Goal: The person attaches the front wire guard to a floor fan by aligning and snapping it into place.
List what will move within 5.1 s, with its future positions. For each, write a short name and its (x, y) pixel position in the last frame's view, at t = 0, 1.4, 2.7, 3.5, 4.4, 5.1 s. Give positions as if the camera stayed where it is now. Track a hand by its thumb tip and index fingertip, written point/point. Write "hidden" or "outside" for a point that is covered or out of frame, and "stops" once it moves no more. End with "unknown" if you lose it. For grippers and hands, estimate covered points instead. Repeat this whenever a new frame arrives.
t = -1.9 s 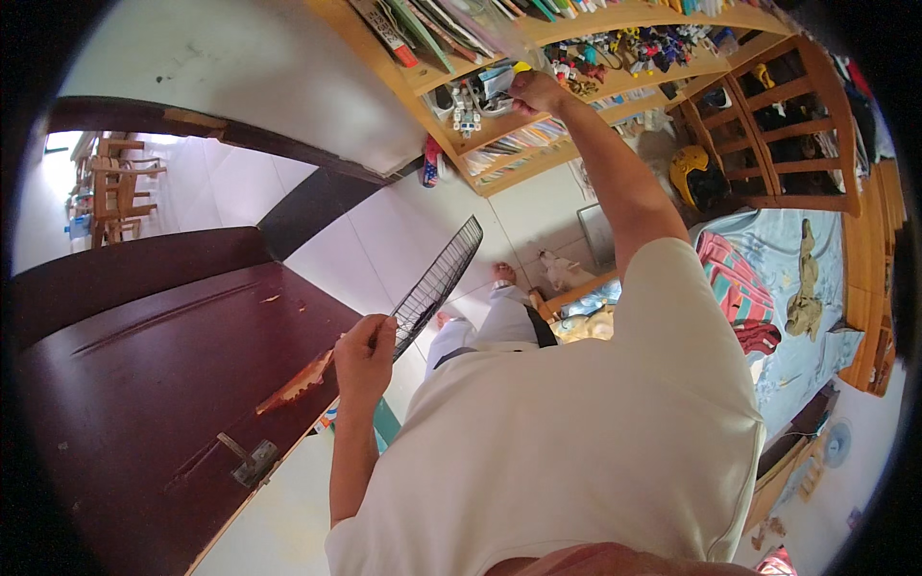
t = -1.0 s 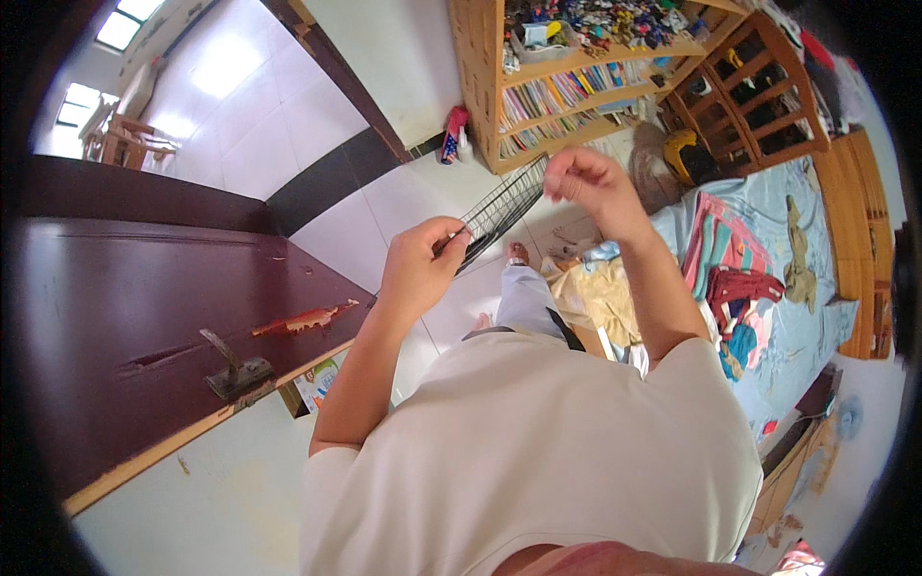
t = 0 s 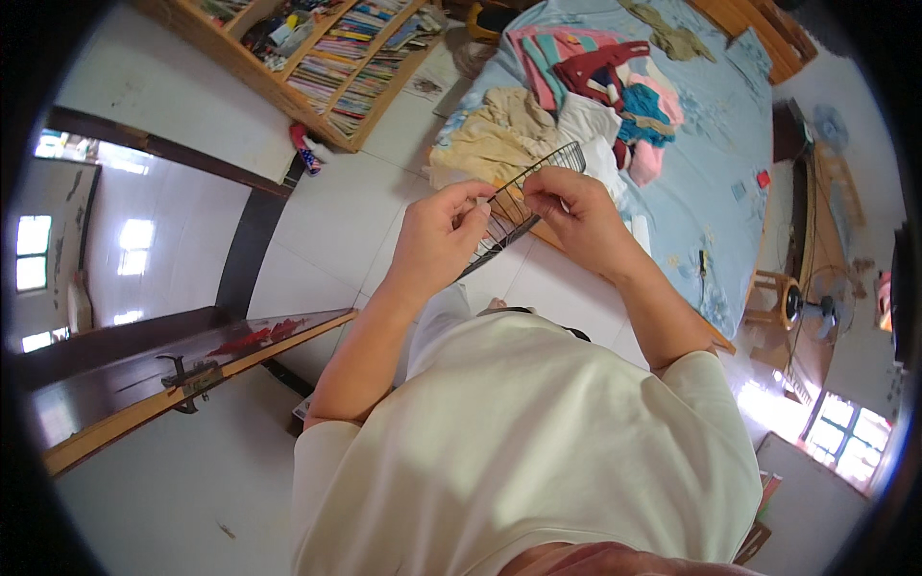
black wire fan guard: (511, 223) (681, 349) (766, 412) (773, 462) (809, 414) (821, 407)
small metal clip: (519, 193) (708, 337) (773, 410) (778, 461) (812, 415) (824, 403)
left hand: (483, 211)/(489, 192) (700, 341)/(700, 333) (765, 408)/(763, 407) (776, 461)/(771, 460) (811, 412)/(807, 414) (823, 403)/(820, 405)
right hand: (538, 205)/(532, 195) (716, 349)/(718, 348) (770, 420)/(775, 419) (776, 464)/(780, 464) (814, 419)/(817, 418) (825, 407)/(827, 405)

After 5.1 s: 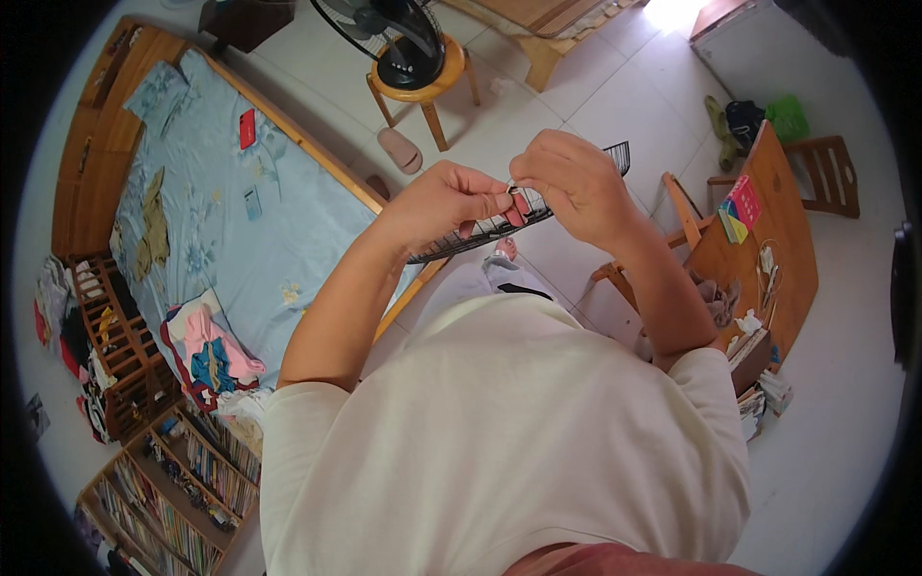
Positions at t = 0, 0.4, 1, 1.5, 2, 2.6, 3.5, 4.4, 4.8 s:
black wire fan guard: (511, 223) (502, 174) (430, 68) (444, 60) (446, 91) (403, 110) (295, 171) (306, 168) (311, 169)
small metal clip: (514, 190) (507, 135) (445, 50) (449, 44) (461, 74) (422, 99) (314, 153) (324, 152) (330, 160)
left hand: (511, 200)/(519, 206) (502, 145)/(513, 149) (435, 53)/(444, 63) (442, 50)/(453, 54) (455, 75)/(457, 82) (415, 101)/(424, 107) (308, 156)/(316, 161) (322, 153)/(330, 158) (324, 163)/(328, 160)
right hand: (534, 179)/(526, 175) (525, 124)/(522, 119) (455, 35)/(453, 35) (460, 32)/(458, 32) (475, 72)/(472, 74) (432, 108)/(431, 98) (324, 162)/(310, 153) (324, 153)/(322, 147) (333, 152)/(334, 155)

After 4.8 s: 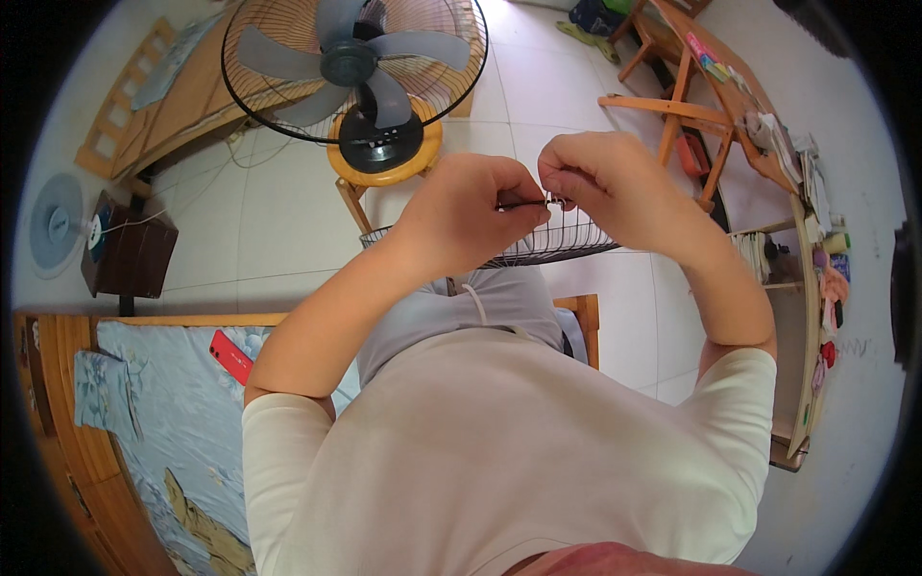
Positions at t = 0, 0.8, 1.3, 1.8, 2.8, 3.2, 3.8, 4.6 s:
black wire fan guard: (513, 249) (510, 246) (517, 255) (505, 245) (490, 257) (487, 248) (500, 241) (515, 242)
small metal clip: (553, 200) (549, 200) (547, 202) (543, 199) (535, 194) (563, 173) (583, 152) hidden
left hand: (539, 216)/(534, 211) (521, 209)/(519, 203) (527, 213)/(525, 203) (523, 205)/(528, 191) (523, 190)/(533, 196) (546, 171)/(551, 175) (573, 149)/(577, 155) (568, 163)/(572, 179)
right hand: (559, 179)/(562, 183) (549, 175)/(557, 188) (570, 178)/(561, 181) (534, 181)/(534, 201) (557, 199)/(549, 187) (576, 188)/(583, 177) (596, 161)/(601, 155) (603, 175)/(590, 156)

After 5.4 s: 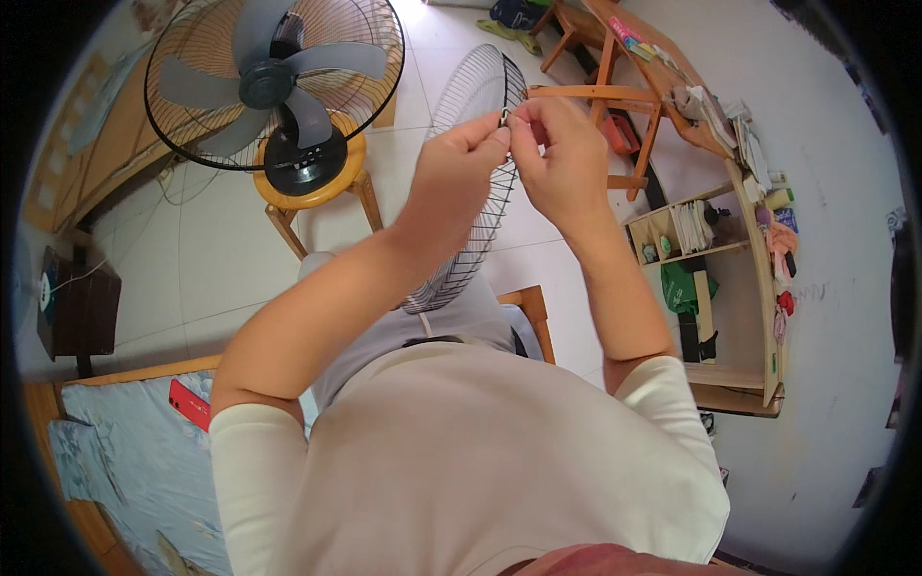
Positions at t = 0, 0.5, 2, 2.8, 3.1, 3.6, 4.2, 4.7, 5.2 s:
black wire fan guard: (464, 181) (464, 197) (459, 193) (463, 199) (465, 205) (464, 215) (466, 218) (462, 213) (459, 214)
small metal clip: (504, 118) (517, 139) (534, 156) (544, 163) (550, 170) (542, 177) (541, 184) (530, 172) (532, 175)
left hand: (506, 135)/(515, 123) (516, 161)/(521, 144) (540, 181)/(533, 142) (531, 161)/(538, 153) (534, 166)/(553, 147) (534, 186)/(539, 166) (531, 197)/(533, 174) (522, 185)/(524, 163) (524, 187)/(525, 165)
right hand: (517, 125)/(522, 122) (547, 151)/(541, 136) (561, 172)/(547, 149) (550, 163)/(551, 167) (552, 163)/(550, 173) (549, 174)/(550, 178) (548, 185)/(557, 197) (561, 191)/(549, 172) (562, 194)/(550, 171)

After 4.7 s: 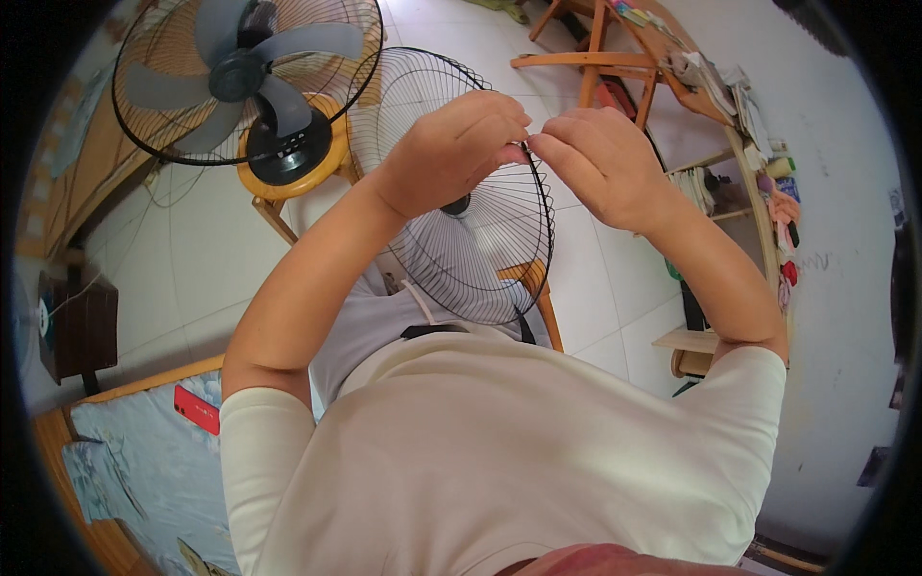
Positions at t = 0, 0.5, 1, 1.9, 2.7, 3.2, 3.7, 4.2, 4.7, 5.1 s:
black wire fan guard: (454, 193) (451, 194) (450, 194) (449, 193) (447, 195) (440, 192) (459, 193) (453, 156) (485, 177) (476, 184)
small metal clip: (526, 144) (528, 148) (526, 149) (525, 154) (529, 160) (494, 128) (491, 82) (476, 81) (462, 81) (456, 90)
left hand: (518, 158)/(520, 135) (521, 160)/(520, 136) (519, 162)/(516, 140) (522, 172)/(512, 147) (517, 172)/(515, 150) (452, 139)/(488, 112) (449, 78)/(471, 75) (441, 76)/(460, 68) (464, 89)/(459, 84) (451, 82)/(452, 100)
right hand: (561, 164)/(547, 144) (563, 166)/(548, 143) (555, 163)/(543, 142) (553, 170)/(541, 152) (535, 157)/(546, 172) (524, 142)/(513, 106) (500, 69)/(444, 39) (533, 65)/(531, 68) (544, 78)/(542, 83) (539, 90)/(535, 95)

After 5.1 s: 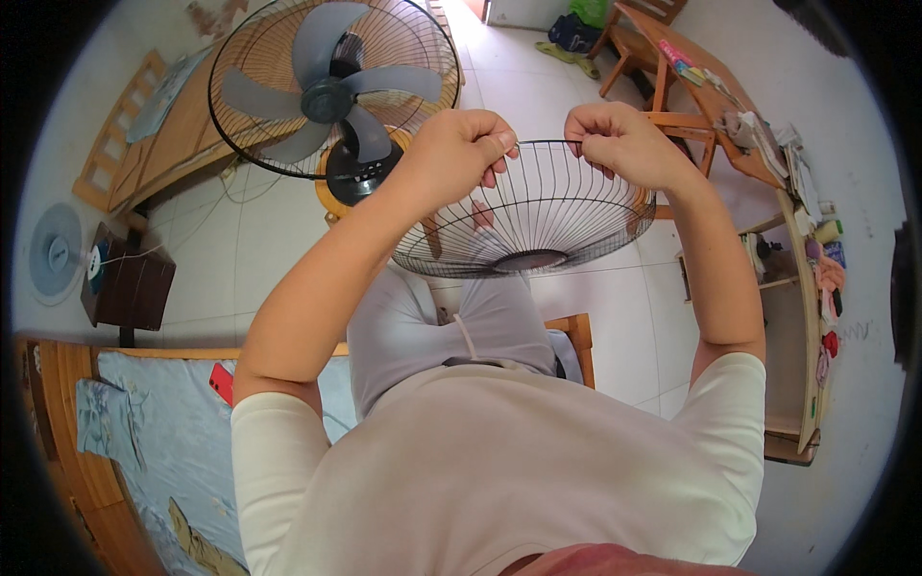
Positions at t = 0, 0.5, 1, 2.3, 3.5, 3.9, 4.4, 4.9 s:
black wire fan guard: (526, 230) (522, 232) (520, 242) (508, 245) (492, 245) (483, 245) (475, 241) (473, 247)
small metal clip: (514, 145) (507, 161) (507, 180) (500, 177) hidden (481, 187) (469, 194) (459, 201)
left hand: (510, 138)/(512, 153) (505, 152)/(499, 164) (512, 166)/(508, 191) (493, 177)/(491, 184) (480, 189)/(479, 194) (471, 194)/(475, 201) (466, 219)/(468, 211) (461, 217)/(452, 218)
right hand: (587, 150)/(583, 154) (585, 166)/(582, 169) (581, 172)/(582, 182) (578, 172)/(576, 180) (564, 170)/(560, 175) (560, 174)/(554, 177) (550, 177)/(549, 181) (540, 181)/(537, 184)

